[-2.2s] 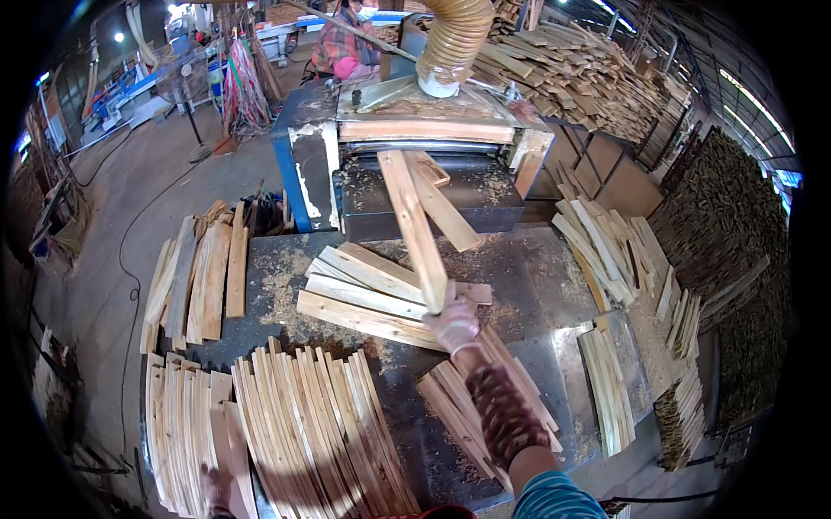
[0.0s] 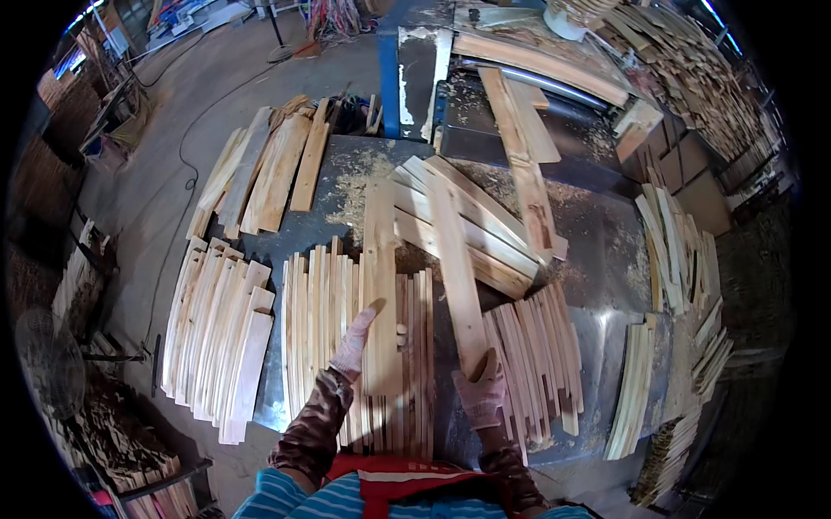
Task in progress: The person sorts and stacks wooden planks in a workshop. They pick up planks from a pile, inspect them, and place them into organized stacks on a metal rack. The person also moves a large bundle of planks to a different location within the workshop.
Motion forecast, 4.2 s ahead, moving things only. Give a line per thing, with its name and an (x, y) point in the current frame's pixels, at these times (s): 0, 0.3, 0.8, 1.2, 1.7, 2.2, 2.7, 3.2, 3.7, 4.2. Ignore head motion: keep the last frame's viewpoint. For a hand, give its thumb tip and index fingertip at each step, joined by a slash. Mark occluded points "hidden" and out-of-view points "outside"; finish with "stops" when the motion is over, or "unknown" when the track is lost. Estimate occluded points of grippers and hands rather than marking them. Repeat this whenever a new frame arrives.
pale wooden plank: (379, 285) (352, 285) (290, 328) (249, 373) (228, 346) (250, 346) (247, 354) stops
pale wooden plank: (454, 272) (442, 280) (420, 299) (318, 243) hidden hidden hidden hidden hidden hidden
knotty wooden plank: (519, 162) (519, 162) (519, 162) (519, 162) (519, 162) (519, 162) (519, 162) (433, 211) (410, 252) (404, 276)
pale wooden plank: (535, 126) (535, 126) (535, 126) (535, 126) (535, 126) (480, 173) (478, 190) (350, 280) (300, 312) (236, 358)
left hand: (373, 308)/(393, 312) (346, 357)/(315, 326) (314, 384)/(311, 360) (249, 380)/(286, 368) (244, 367)/(283, 362) (243, 393)/(235, 385) (352, 359)/(348, 341) (360, 315)/(379, 314) (303, 319)/(320, 315) (226, 372)/(251, 385)
right hand: (458, 370)/(496, 344) (460, 385)/(501, 358) (448, 402)/(484, 369) (350, 324)/(364, 301) (368, 353)/(372, 339) (477, 283)/(507, 268) (458, 295)/(484, 267) (471, 282)/(496, 245) (447, 339)/(473, 308) (440, 373)/(478, 343)

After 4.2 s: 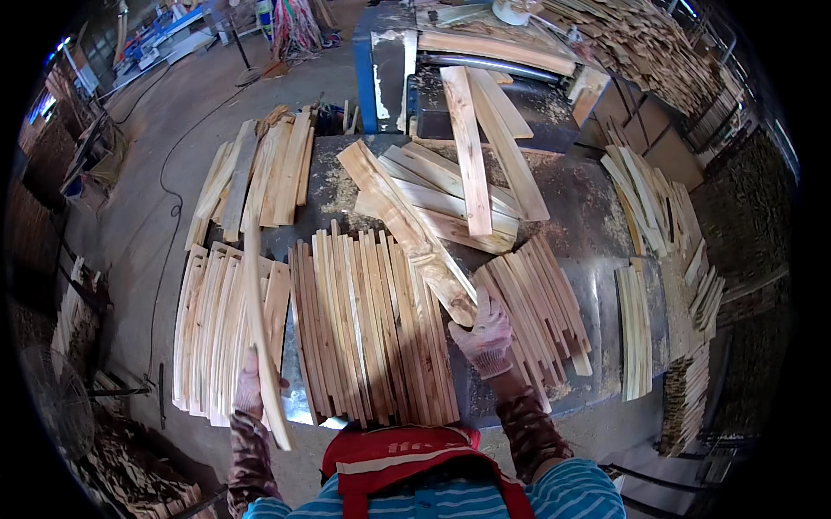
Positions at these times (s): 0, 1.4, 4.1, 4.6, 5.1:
knotty wooden plank: (409, 234) (464, 319) hidden hidden hidden
pale wooden plank: (260, 331) (278, 341) hidden hidden hidden
large bundle of planks: (370, 331) (370, 331) outside outside outside
left hand: (249, 351)/(273, 366) (264, 379)/(264, 377) unknown
right hand: (454, 323)/(484, 286) (494, 379)/(488, 379) outside outside outside

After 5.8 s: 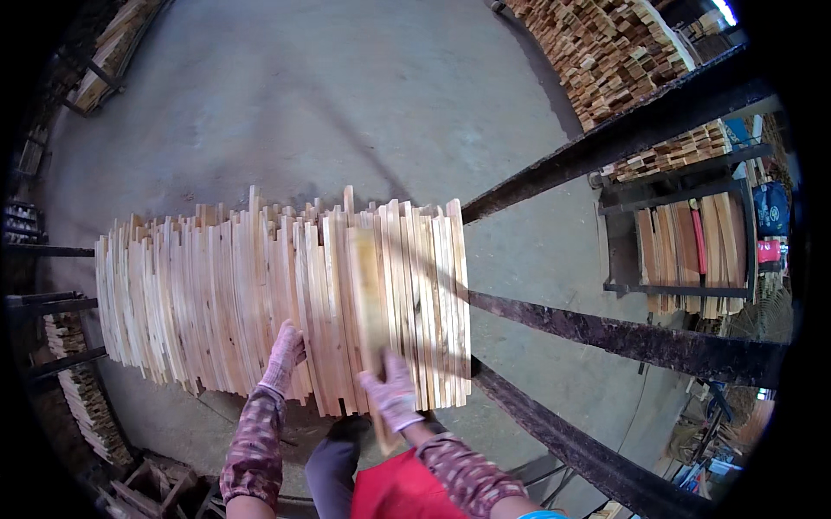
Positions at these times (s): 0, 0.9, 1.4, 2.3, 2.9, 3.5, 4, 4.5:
large bundle of planks: (383, 311) (370, 323) (364, 336) hidden hidden hidden hidden hidden
left hand: (300, 322)/(306, 326) (327, 362)/(318, 355) (227, 518)/(227, 503) unknown
right hand: (366, 372)/(390, 348) (397, 425)/(399, 412) (332, 464)/(326, 452) outside outside outside outside outside

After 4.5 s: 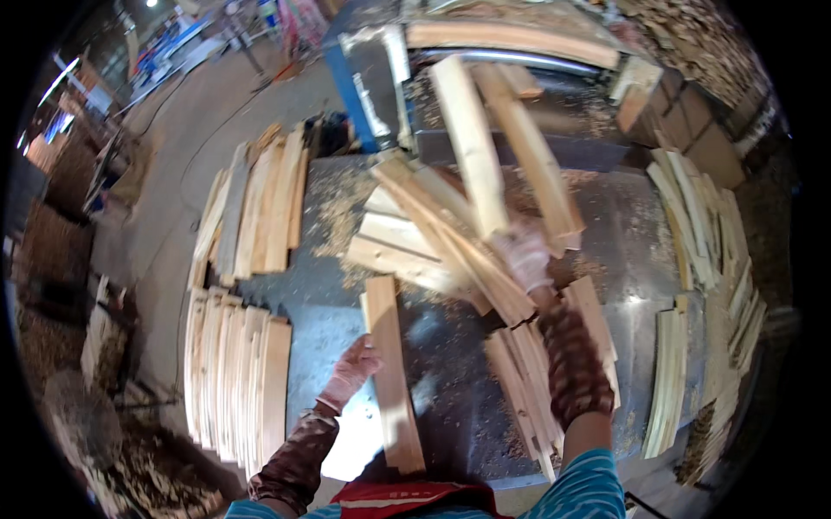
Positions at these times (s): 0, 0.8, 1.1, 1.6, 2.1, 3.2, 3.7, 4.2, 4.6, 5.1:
pinkish wooden plank: (393, 374) (393, 374) (393, 374) (400, 372) (413, 378) (380, 389) (300, 370) (286, 389) (285, 403) (285, 403)
pale wooden plank: hidden hidden hidden (383, 387) (383, 387) (368, 379) (286, 355) hidden hidden hidden
whitish wooden plank: (470, 145) (262, 212) hidden hidden hidden hidden hidden hidden hidden hidden
golden knotty plank: (530, 149) (483, 184) (366, 348) (316, 418) (334, 387) (340, 375) (340, 375) (340, 375) (350, 364) (352, 358)
reddish wooden plank: hidden (507, 124) (507, 124) (507, 124) (507, 124) (507, 124) (498, 168) (415, 329) (386, 374) (386, 363)
yellowish wooden plank: hidden hidden hidden hidden (537, 168) (537, 168) (537, 168) (537, 168) (537, 168) (489, 170)
left hand: (376, 363)/(370, 340) (319, 247)/(334, 246) (384, 405)/(391, 391) (343, 447)/(353, 440) (361, 430)/(354, 423) (381, 389)/(386, 378) (291, 398)/(276, 381) (303, 400)/(280, 383) (377, 395)/(350, 378) (405, 408)/(371, 379)
right hand: (489, 246)/(493, 238) (510, 277)/(499, 264) (405, 421)/(413, 409) (412, 415)/(427, 385) (416, 434)/(434, 406) (366, 437)/(390, 400) (493, 273)/(533, 241) (403, 425)/(439, 396) (397, 453)/(402, 430) (514, 266)/(546, 238)

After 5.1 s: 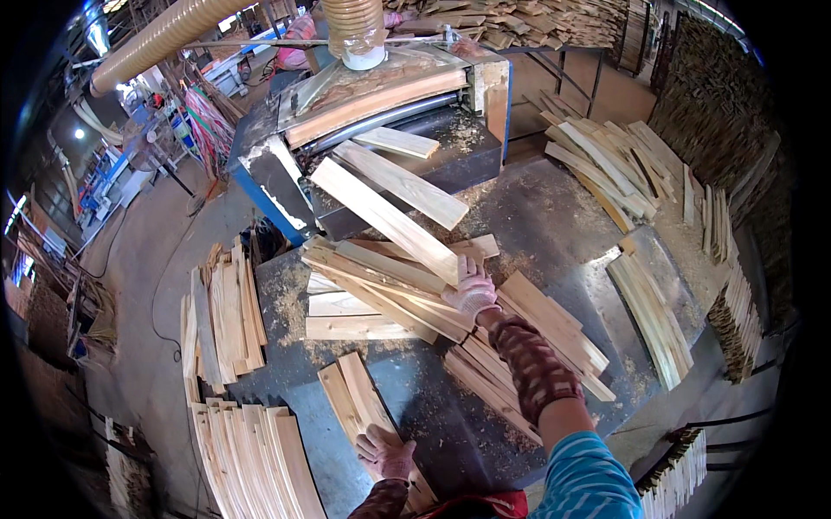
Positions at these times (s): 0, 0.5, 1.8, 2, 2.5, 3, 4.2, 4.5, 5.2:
reddish wooden plank: (374, 413) (355, 405) (355, 405) hidden hidden hidden hidden hidden hidden
yellowish wooden plank: (387, 221) (385, 258) (233, 296) stops
pale wooden plank: (403, 184) (403, 184) (351, 345) (359, 422) (368, 428) (319, 431) (302, 474) stops
pale wooden plank: (396, 141) (396, 141) (423, 306) (418, 350) (403, 389) (382, 432) (382, 432) hidden hidden
tan wooden plank: hidden hidden hidden hidden hidden (411, 270) (370, 370) (375, 426) (380, 430)
rough split plank: hidden hidden hidden hidden hidden (385, 284) (379, 286) (390, 317) (418, 380)
left hand: (409, 446)/(367, 431) (384, 412)/(353, 397) (371, 409)/(369, 397) (384, 469)/(381, 462) (386, 473)/(387, 463) (349, 489)/(341, 485) (384, 401)/(392, 389) (380, 450)/(365, 447) (401, 366)/(400, 359)
right hand: (448, 290)/(467, 255) (439, 338)/(437, 336) (451, 383)/(445, 376) (455, 420)/(449, 414) (436, 467)/(433, 463) (449, 306)/(465, 272) (430, 347)/(434, 313) (451, 393)/(454, 359) (486, 451)/(494, 426)

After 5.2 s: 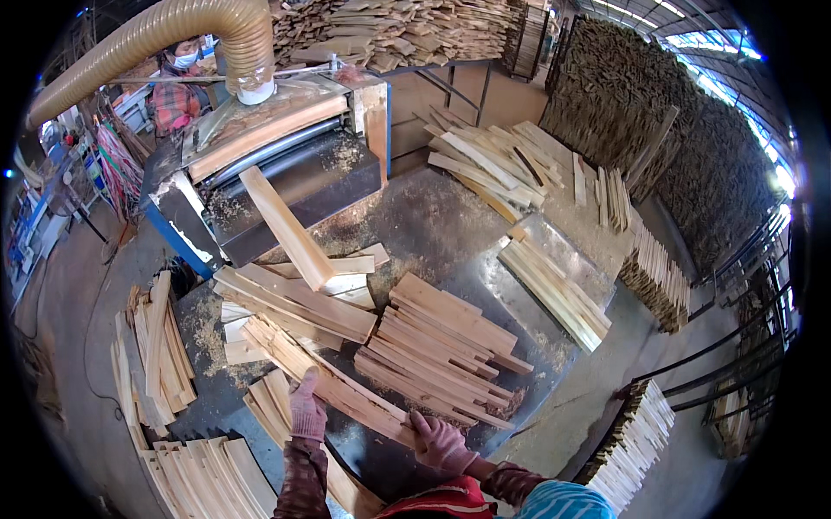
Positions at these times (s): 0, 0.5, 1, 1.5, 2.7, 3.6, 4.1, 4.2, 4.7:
rough split plank: (334, 385) (326, 353) (177, 287) (141, 271) stops
tan wooden plank: (286, 227) (286, 227) (286, 227) (259, 222) (252, 399) (257, 479) (247, 473) stops
pale wooden plank: hidden hidden hidden (265, 290) (293, 301) (315, 439) stops
tan wooden plank: hidden hidden hidden hidden (234, 324) (234, 324) (228, 320) (222, 331) (199, 368)
brownish wooden plank: hidden hidden hidden hidden hidden (271, 326) (271, 326) (271, 326) (290, 340)
left hand: (310, 371)/(309, 366) (271, 397)/(272, 397) (295, 472)/(291, 469) (298, 454)/(296, 451) (285, 449)/(295, 451) outside (303, 373)/(306, 366) (294, 361)/(306, 354) (286, 399)/(299, 387)
right hand: (417, 439)/(415, 414) (386, 448)/(391, 411) (185, 309)/(194, 305) (297, 303)/(297, 260) (335, 343)/(346, 315) (342, 422)/(339, 396) (322, 362)/(323, 343) (318, 387)/(308, 373) (325, 371)/(331, 350)

